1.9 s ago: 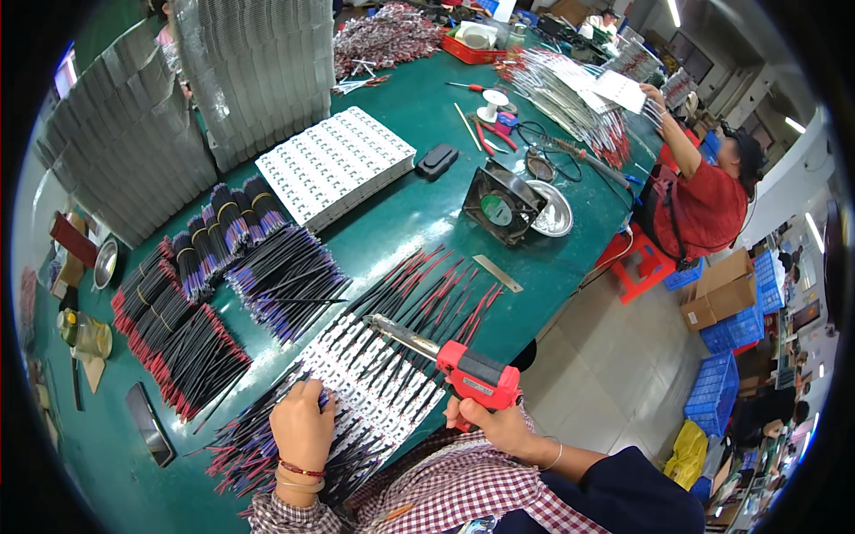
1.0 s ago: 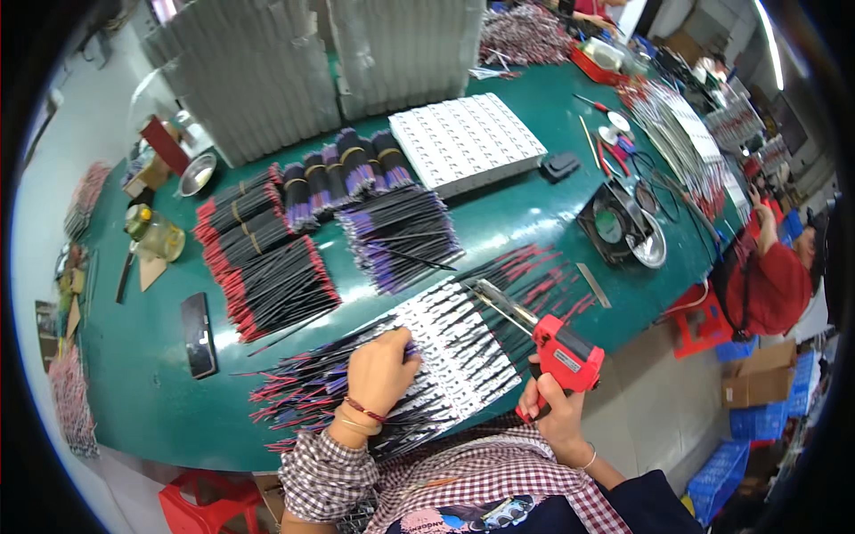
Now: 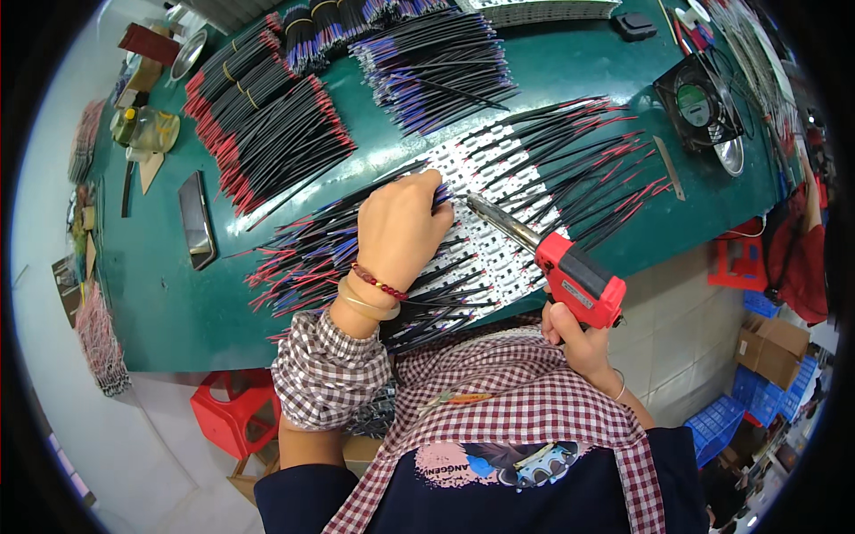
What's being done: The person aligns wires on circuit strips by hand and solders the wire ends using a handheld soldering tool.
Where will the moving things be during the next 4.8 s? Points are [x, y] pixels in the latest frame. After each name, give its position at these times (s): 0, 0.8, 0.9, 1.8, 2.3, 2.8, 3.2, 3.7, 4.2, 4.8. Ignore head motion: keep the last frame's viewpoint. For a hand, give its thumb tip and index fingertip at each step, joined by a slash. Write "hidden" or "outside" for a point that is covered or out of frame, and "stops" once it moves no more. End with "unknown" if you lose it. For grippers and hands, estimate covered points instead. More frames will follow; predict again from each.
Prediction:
red soldering gun: [569, 274] [564, 278] [568, 276] [569, 282] [571, 281] [745, 163] hidden hidden hidden hidden
bunch of blue-tipped black wires: [440, 195] [446, 187] [446, 187] [451, 198] [448, 202] [416, 198] [321, 172] [812, 144] hidden hidden
left hand: [443, 205]/[429, 200] [444, 197]/[433, 195] [444, 197]/[431, 196] [449, 206]/[434, 203] [446, 209]/[429, 207] [425, 197]/[408, 199] [353, 142]/[348, 167] unknown
right hand: [555, 306]/[548, 285] [548, 309]/[547, 293] [548, 310]/[547, 290] [554, 310]/[550, 308] [552, 313]/[548, 319] [724, 186]/[711, 166] unknown

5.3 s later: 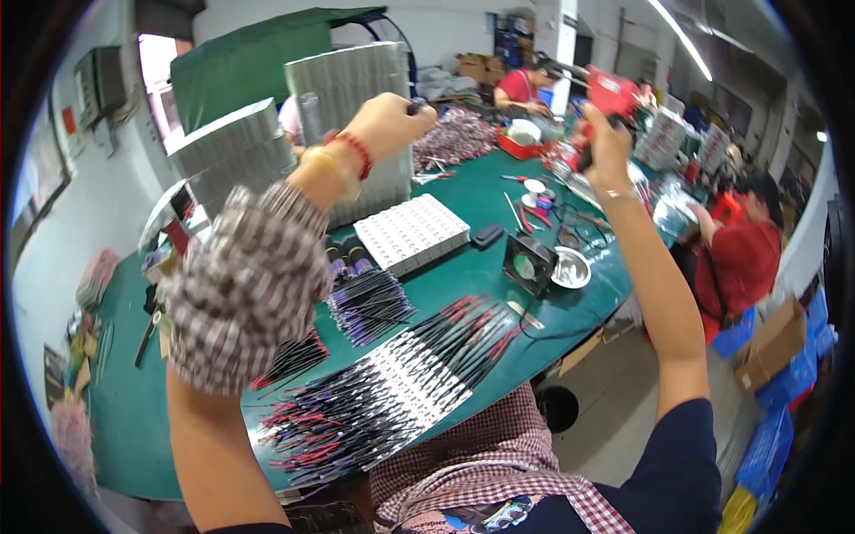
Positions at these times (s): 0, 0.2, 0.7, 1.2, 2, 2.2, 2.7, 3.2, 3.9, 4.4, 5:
red soldering gun: [608, 96] [617, 129] [499, 88] [498, 60] [515, 134] [575, 208] [618, 315] [487, 361] [578, 317] [591, 323] [550, 203]
bunch of blue-tipped black wires: [414, 108] [413, 117] [409, 143] [405, 176] [368, 235] [315, 357] [372, 397] [432, 431] [375, 265] [348, 161] hidden
left hand: [431, 115]/[409, 134] [388, 104]/[372, 100] [398, 113]/[389, 109] [510, 179]/[547, 124] [464, 237]/[463, 216] [396, 349]/[383, 323] [405, 439]/[399, 437] [447, 430]/[435, 431] [430, 297]/[423, 288] [397, 195]/[402, 188] [420, 306]/[417, 303]
right hand: [585, 105]/[585, 115] [579, 131]/[588, 132] [423, 102]/[488, 93] [470, 96]/[489, 92] [504, 168]/[508, 162] [565, 240]/[560, 228] [602, 343]/[600, 322] [475, 400]/[469, 376] [561, 344]/[557, 324] [572, 346]/[569, 325] [537, 224]/[524, 215]

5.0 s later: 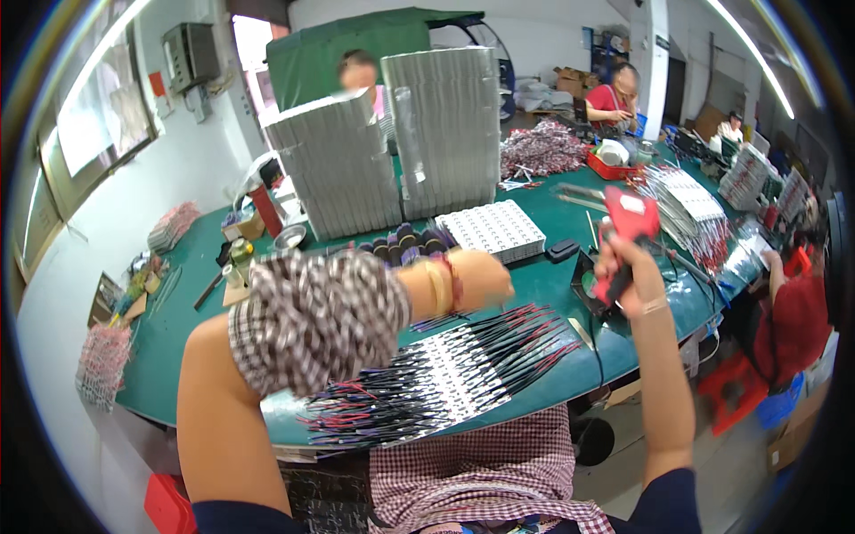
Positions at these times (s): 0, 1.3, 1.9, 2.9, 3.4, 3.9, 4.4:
red soldering gun: [628, 219] [591, 276] [557, 363] [517, 408] [514, 420] stops
bunch of blue-tipped black wires: hidden [460, 397] [408, 383] [429, 368] [432, 369] stops
left hand: [488, 297]/[486, 294] [462, 405]/[456, 397] [415, 386]/[410, 384] [429, 374]/[425, 371] stops
right hand: [612, 237]/[602, 228] [576, 303]/[575, 301] [540, 390]/[538, 372] [504, 431]/[504, 421] [502, 440]/[504, 454] [500, 447]/[504, 439] [502, 445]/[503, 438]

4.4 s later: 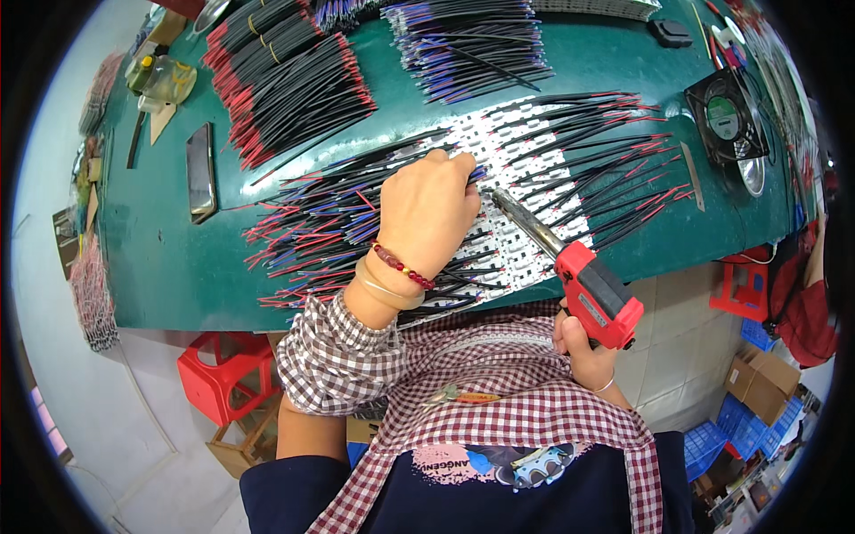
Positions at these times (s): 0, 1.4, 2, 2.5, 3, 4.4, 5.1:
red soldering gun: [586, 284] [592, 292] [593, 294] [590, 296] [610, 301] [589, 308] [591, 308]
bunch of blue-tipped black wires: [476, 175] [480, 182] [481, 194] [482, 199] [476, 205] [485, 199] [486, 205]
left hand: [466, 186]/[457, 180] [471, 194]/[457, 188] [474, 202]/[460, 193] [474, 207]/[459, 195] [463, 210]/[456, 196] [474, 207]/[462, 209] [481, 213]/[467, 209]
right hand: [565, 321]/[565, 302] [564, 329]/[567, 302] [569, 331]/[571, 300] [565, 330]/[564, 310] [586, 336]/[587, 299] [564, 342]/[560, 326] [569, 344]/[568, 319]

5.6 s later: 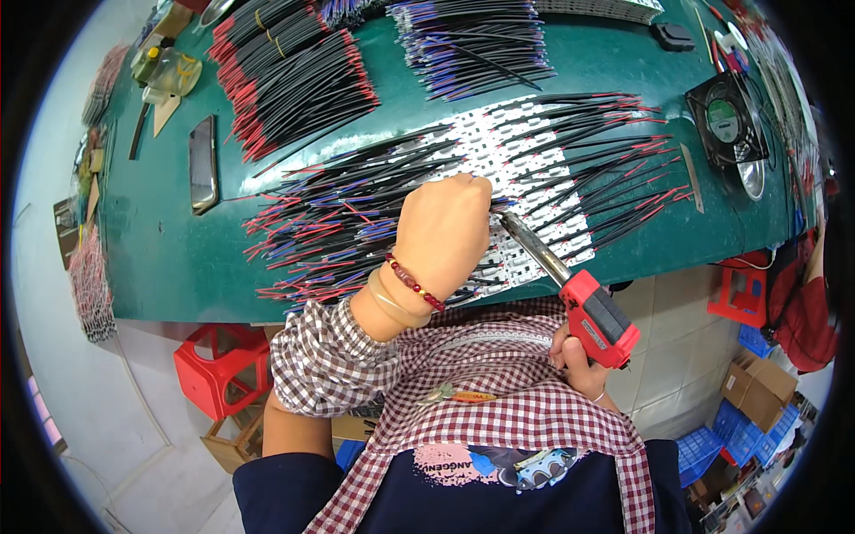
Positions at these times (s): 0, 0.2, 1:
red soldering gun: [588, 308] [605, 310] [734, 347]
left hand: [481, 210]/[471, 210] [478, 208]/[471, 207] [498, 104]/[464, 93]
right hand: [562, 344]/[557, 324] [577, 342]/[574, 314] [708, 345]/[719, 310]

